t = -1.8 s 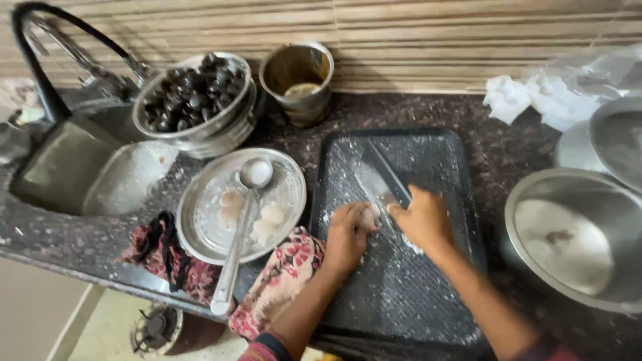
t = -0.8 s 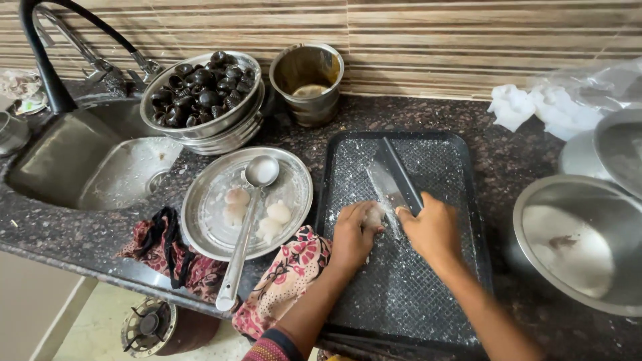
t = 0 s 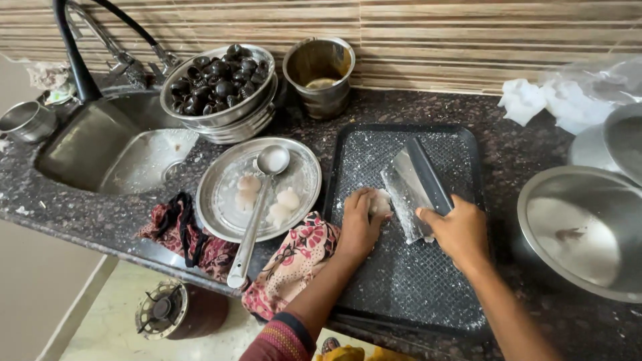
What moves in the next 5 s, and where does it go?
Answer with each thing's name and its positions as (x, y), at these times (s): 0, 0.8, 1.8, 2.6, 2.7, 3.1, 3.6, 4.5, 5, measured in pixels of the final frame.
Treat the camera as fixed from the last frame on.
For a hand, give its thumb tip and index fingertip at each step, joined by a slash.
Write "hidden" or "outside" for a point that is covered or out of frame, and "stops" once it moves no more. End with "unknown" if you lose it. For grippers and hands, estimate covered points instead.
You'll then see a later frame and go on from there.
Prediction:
steel bench scraper with grey handle: (414, 189) (398, 174) (380, 161) (417, 174) (417, 183) (406, 177) (386, 170) (391, 183) (387, 169)
right hand: (420, 212)/(432, 212) (404, 194)/(414, 191) (386, 176)/(399, 173) (426, 198)/(441, 194) (424, 208)/(436, 206) (413, 200)/(418, 190) (396, 188)/(405, 177) (409, 204)/(415, 199) (400, 189)/(409, 183)

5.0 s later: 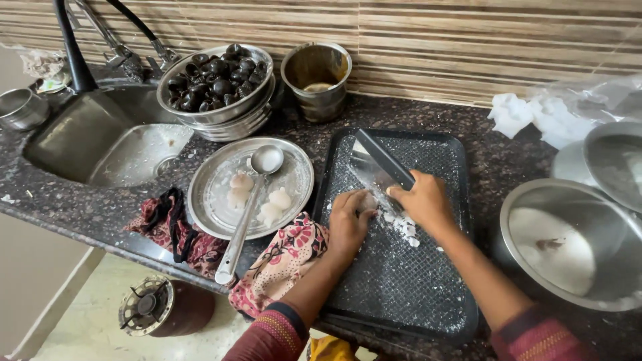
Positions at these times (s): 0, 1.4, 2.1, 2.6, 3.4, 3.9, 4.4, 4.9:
steel bench scraper with grey handle: (378, 169) (378, 176) (366, 153) (400, 185) (366, 166) (359, 159) (408, 185) (390, 172)
right hand: (390, 190)/(400, 185) (392, 202)/(402, 199) (377, 171)/(383, 163) (406, 207)/(416, 207) (380, 191)/(388, 188) (370, 176)/(383, 167) (417, 206)/(427, 197) (395, 192)/(401, 186)

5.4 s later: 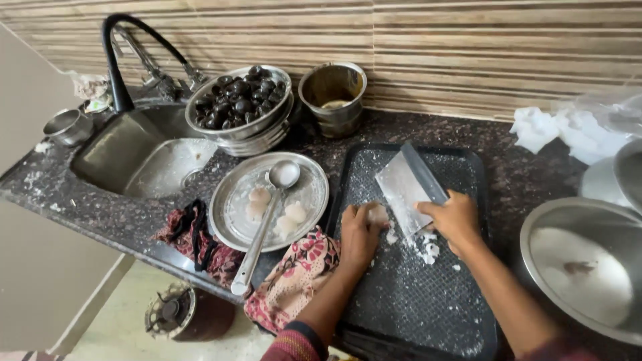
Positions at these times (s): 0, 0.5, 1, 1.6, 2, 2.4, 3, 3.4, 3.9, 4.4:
steel bench scraper with grey handle: (410, 189) (396, 188) (352, 184) (410, 193) (394, 182) (385, 178) (378, 168) (419, 205) (392, 181) (384, 180)
left hand: (380, 223)/(375, 203) (380, 222)/(373, 204) (369, 224)/(370, 211) (383, 222)/(381, 205) (386, 224)/(379, 205) (386, 224)/(377, 205) (383, 222)/(383, 207) (384, 226)/(382, 209) stops
right hand: (418, 206)/(426, 201) (407, 209)/(416, 202) (375, 201)/(378, 198) (419, 216)/(427, 214) (404, 203)/(413, 199) (394, 201)/(406, 200) (388, 184)/(400, 176) (425, 227)/(434, 224) (403, 203)/(412, 196) (391, 204)/(403, 197)

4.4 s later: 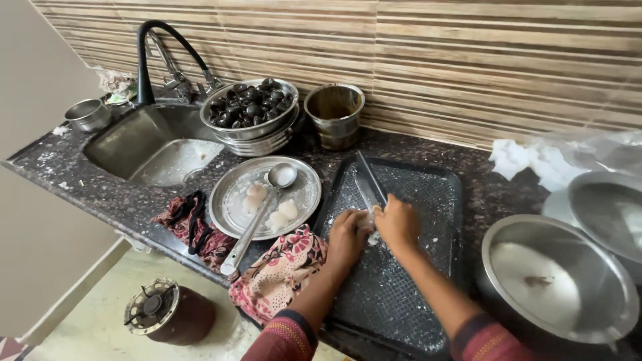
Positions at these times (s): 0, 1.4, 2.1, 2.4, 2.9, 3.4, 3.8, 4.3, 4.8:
steel bench scraper with grey handle: (370, 185) (372, 187) (390, 203) (395, 200) (387, 198) (370, 180) (359, 178) (378, 184) (397, 203)
left hand: (370, 228)/(365, 214) (366, 225)/(359, 212) (359, 223)/(363, 206) (358, 223)/(363, 205) (358, 221)/(362, 207) (362, 220)/(361, 204) (361, 222)/(361, 206) (357, 221)/(362, 204) (363, 218)/(363, 205)
right hand: (374, 207)/(387, 202) (376, 209)/(389, 207) (393, 222)/(401, 221) (398, 219)/(405, 219) (389, 216)/(397, 212) (375, 199)/(382, 199) (368, 197)/(379, 195) (386, 201)/(396, 198) (400, 221)/(406, 219)

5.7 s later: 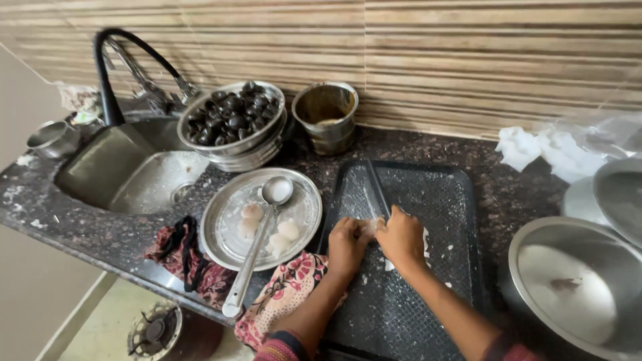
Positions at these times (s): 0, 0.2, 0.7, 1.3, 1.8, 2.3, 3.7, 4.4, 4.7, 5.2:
steel bench scraper with grey handle: (374, 194) (392, 200) (402, 228) (373, 197) (392, 211) (374, 206) (368, 197) (379, 189) (389, 215) (390, 211)
right hand: (379, 219)/(389, 216) (399, 219)/(406, 213) (405, 249)/(411, 243) (380, 221)/(392, 218) (401, 234)/(410, 235) (387, 229)/(393, 224) (379, 219)/(390, 213) (387, 209)/(394, 200) (396, 240)/(408, 237) (395, 235)/(406, 230)

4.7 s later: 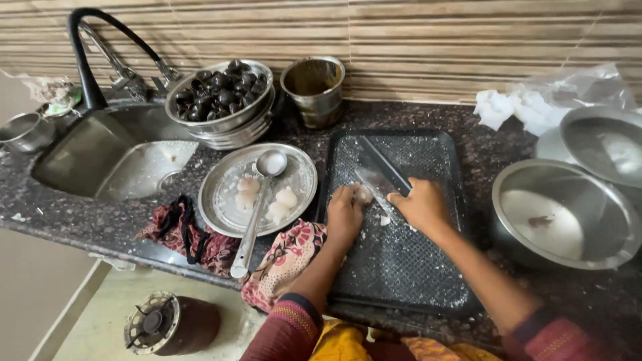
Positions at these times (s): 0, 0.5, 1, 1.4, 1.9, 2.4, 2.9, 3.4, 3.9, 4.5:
steel bench scraper with grey handle: (381, 174) (381, 171) (352, 161) (376, 164) (402, 178) (407, 173) (393, 177) (405, 169) (395, 176) (369, 166)
right hand: (390, 197)/(401, 194) (389, 192)/(397, 188) (366, 187)/(376, 185) (386, 182)/(393, 176) (408, 196)/(412, 187) (413, 191)/(423, 179) (391, 174)/(405, 186) (409, 180)/(420, 155) (397, 184)/(396, 170) (377, 181)/(389, 161)

